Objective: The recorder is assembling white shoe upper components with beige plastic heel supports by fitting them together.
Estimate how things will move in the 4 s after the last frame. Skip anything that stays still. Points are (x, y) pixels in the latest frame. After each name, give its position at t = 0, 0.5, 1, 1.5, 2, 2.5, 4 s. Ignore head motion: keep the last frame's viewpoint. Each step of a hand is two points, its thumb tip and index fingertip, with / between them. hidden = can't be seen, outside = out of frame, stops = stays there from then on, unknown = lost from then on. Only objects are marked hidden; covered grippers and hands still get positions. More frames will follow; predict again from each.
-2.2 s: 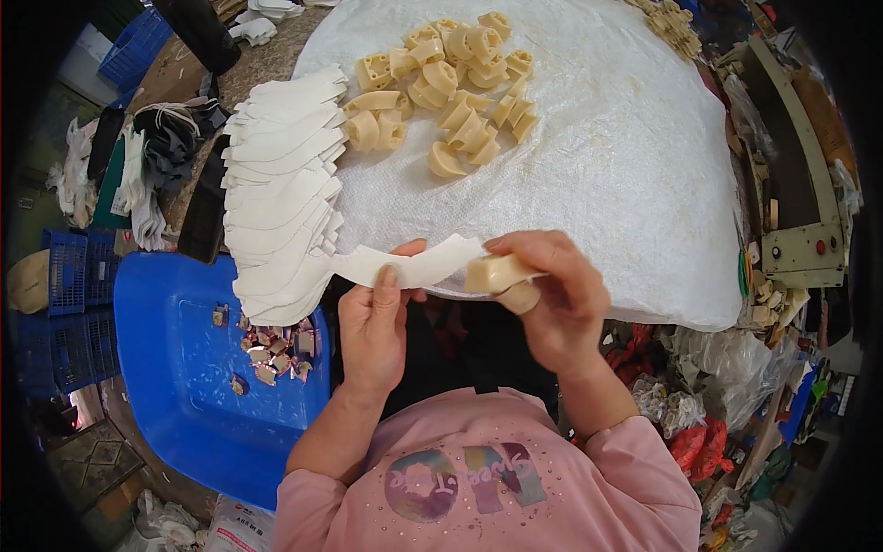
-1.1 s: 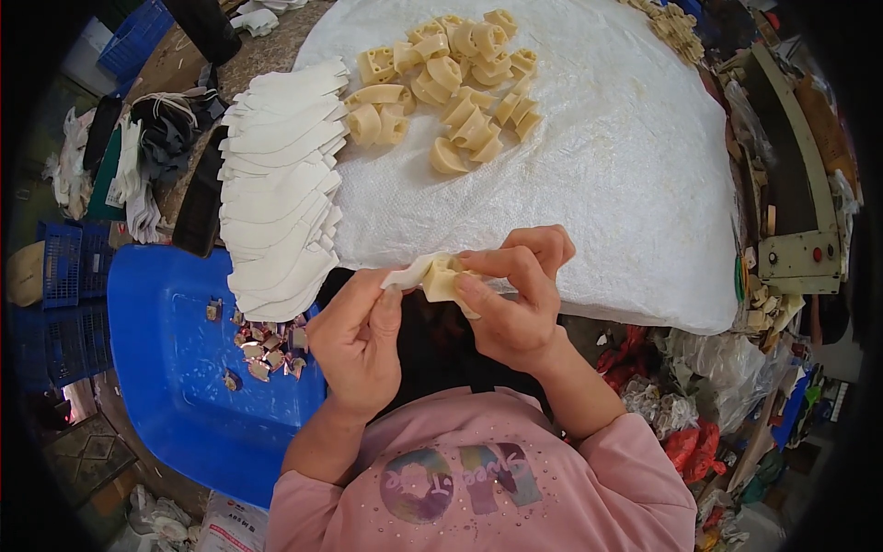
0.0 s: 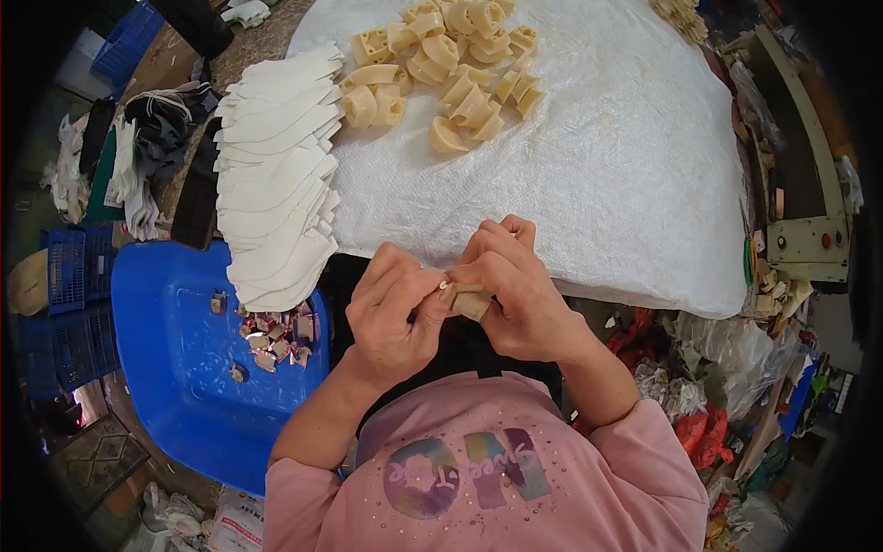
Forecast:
white strip with metallic pink face: (444, 284) (396, 260) (468, 278) (450, 269) (470, 293) (456, 275) (438, 267)
beige plastic heel support: (457, 287) (411, 267) (453, 305) (447, 277) (460, 311) (447, 279) (447, 291)
left hand: (454, 280)/(442, 280) (410, 286)/(412, 286) (442, 317)/(439, 317) (437, 291)/(441, 285) (451, 313)/(444, 320) (432, 269)/(422, 256) (427, 287)/(435, 232)
right hand: (472, 298)/(454, 288) (444, 309)/(442, 284) (500, 272)/(473, 262) (467, 282)/(448, 267) (467, 311)/(455, 274) (468, 265)/(451, 242) (448, 300)/(446, 254)

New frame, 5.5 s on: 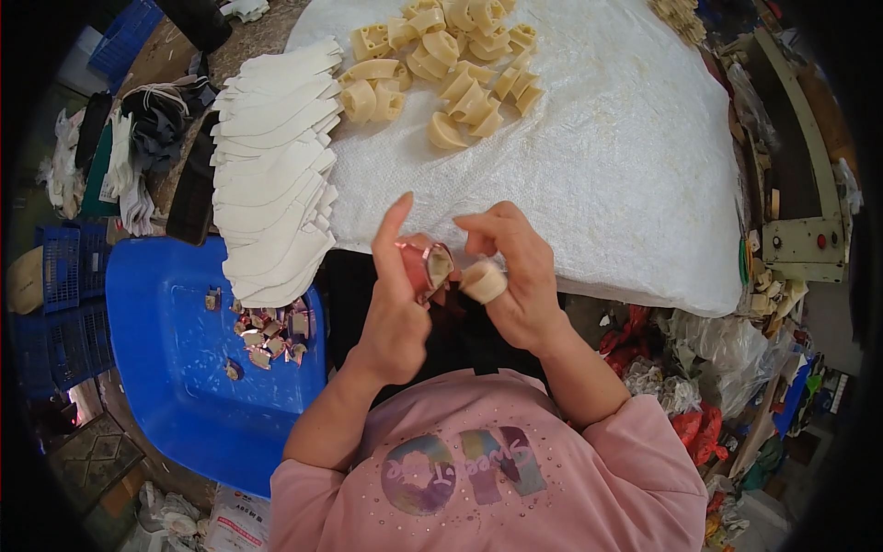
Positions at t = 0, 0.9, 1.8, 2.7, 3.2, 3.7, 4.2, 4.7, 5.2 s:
white strip with metallic pink face: (417, 268) (436, 309) (450, 289) (254, 345) hidden hidden hidden hidden hidden
beige plastic heel support: (436, 266) (450, 283) (441, 270) (252, 336) hidden hidden hidden hidden hidden
white strip with metallic pink face: hidden hidden hidden hidden hidden (304, 192) (298, 179) (295, 178) (379, 251)
left hand: (439, 287)/(400, 202) (459, 292)/(439, 255) (461, 272)/(424, 254) (268, 333)/(234, 317) (314, 236)/(305, 212) (311, 244)/(305, 225) (301, 244)/(297, 214) (306, 249)/(305, 224) (358, 254)/(379, 221)
right hand: (453, 263)/(457, 222) (464, 248)/(451, 252) (459, 245)/(442, 231) (373, 227)/(343, 204) (329, 156)/(310, 144) (336, 216)/(310, 200) (337, 166)/(299, 147) (291, 175)/(273, 165) (423, 247)/(414, 224)

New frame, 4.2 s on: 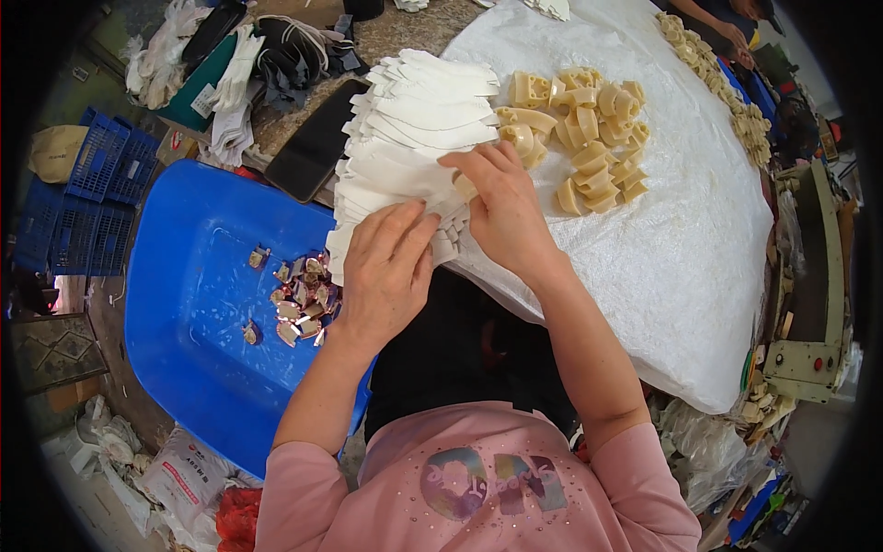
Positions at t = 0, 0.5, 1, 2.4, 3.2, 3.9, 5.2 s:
white strip with metallic pink face: (439, 186) (445, 186) (504, 281) (503, 266) (518, 266) (514, 287) (530, 295)
beige plastic heel support: (633, 190) (633, 190) (633, 190) (618, 225) (625, 302) (572, 317) (551, 292)
beige plastic heel support: (631, 178) (631, 178) (631, 178) (625, 214) (627, 249) stops
left hand: (416, 245)/(432, 219) (417, 252)/(432, 230) (493, 278)/(508, 254) (493, 266)/(512, 260) (493, 261)/(523, 250) (514, 298)/(539, 278) (524, 312)/(536, 285)
right hand: (478, 191)/(452, 158) (441, 181)/(430, 164) (536, 289)/(539, 268) (616, 226)/(621, 214) (623, 315)/(625, 283) (562, 316)/(586, 305) (553, 312)/(551, 301)

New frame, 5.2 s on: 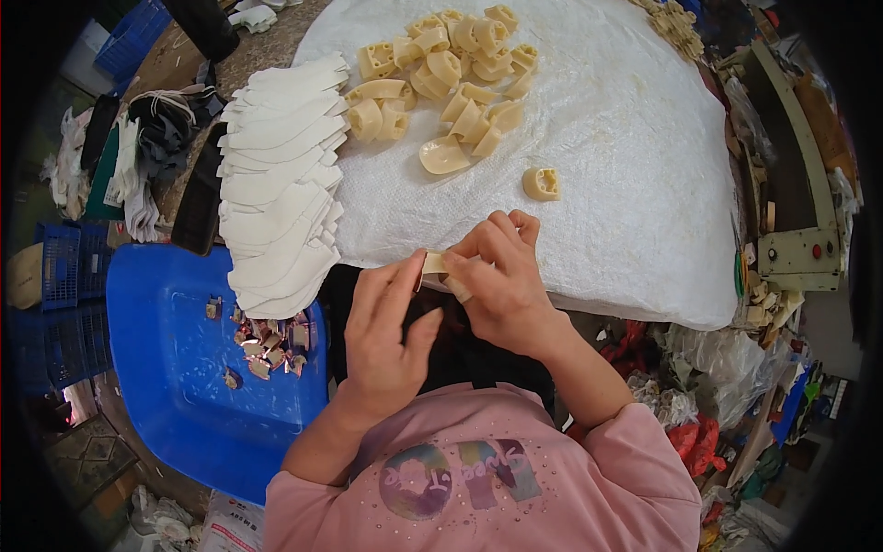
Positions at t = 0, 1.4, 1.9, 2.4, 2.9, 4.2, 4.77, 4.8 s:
white strip with metallic pink face: (425, 273) (440, 308) (449, 262) (458, 283) (474, 305) (475, 285) (460, 280) (441, 279)
beige plastic heel support: (436, 265) (444, 314) (428, 301) (454, 294) (465, 313) (463, 292) (457, 298) (454, 296)
left hand: (420, 293)/(424, 261) (446, 313)/(437, 308) (421, 314)/(417, 315) (450, 310)/(447, 312) (453, 320)/(438, 328) (463, 294)/(448, 290) (446, 293)/(461, 243) (446, 293)/(460, 245)
right hand: (465, 281)/(451, 273) (464, 313)/(453, 301) (479, 294)/(463, 280) (491, 289)/(458, 277) (472, 295)/(456, 271) (500, 285)/(490, 273) (450, 322)/(455, 271) (445, 322)/(452, 270)

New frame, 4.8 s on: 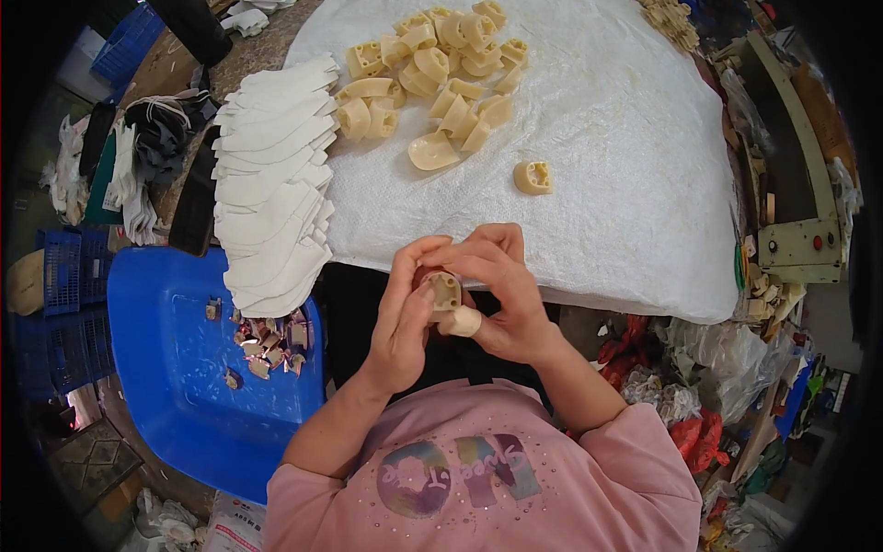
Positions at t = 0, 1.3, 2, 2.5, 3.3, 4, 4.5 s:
white strip with metallic pink face: (430, 275) (425, 275) (444, 286) (432, 274) (440, 281) (462, 305) (446, 301)
left hand: (436, 288)/(451, 240) (424, 282)/(420, 234) (459, 313)/(447, 244) (471, 321)/(418, 228) (463, 306)/(445, 266) (475, 293)/(440, 276) (467, 282)/(423, 267)
right hand: (436, 317)/(440, 265) (444, 289)/(417, 262) (452, 277)/(425, 265) (433, 284)/(441, 261) (466, 267)/(458, 273) (471, 268)/(445, 261) (454, 272)/(435, 247)

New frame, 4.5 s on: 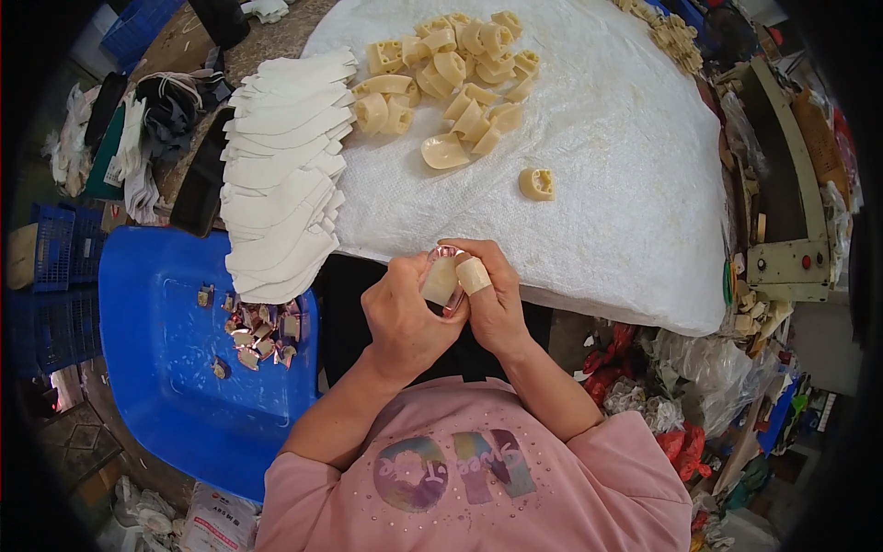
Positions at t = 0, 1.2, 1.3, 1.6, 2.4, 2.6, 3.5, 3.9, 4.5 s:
white strip with metallic pink face: (450, 297) (239, 347) (236, 346) hidden hidden hidden hidden hidden hidden
beige plastic heel support: (440, 280) (242, 337) (238, 336) hidden hidden hidden hidden hidden hidden
beige plastic heel support: (537, 184) (537, 184) (537, 184) (537, 184) (537, 184) (537, 184) (511, 208) (516, 252) (446, 286)
white strip with metallic pink face: hidden hidden hidden (309, 199) (377, 257) (382, 245) (405, 246) (398, 249) (390, 267)
left hand: (470, 280)/(430, 261) (254, 338)/(239, 317) (250, 335)/(234, 314) (321, 280)/(311, 248) (352, 243)/(387, 224) (353, 236)/(390, 219) (385, 242)/(412, 225) (374, 244)/(409, 228) (400, 268)/(429, 250)
right hand: (460, 269)/(442, 243) (385, 236)/(367, 218) (382, 230)/(364, 211) (344, 179)/(338, 164) (438, 273)/(429, 246) (539, 209)/(536, 174) (531, 219)/(525, 203) (509, 257)/(526, 227) (455, 281)/(466, 269)

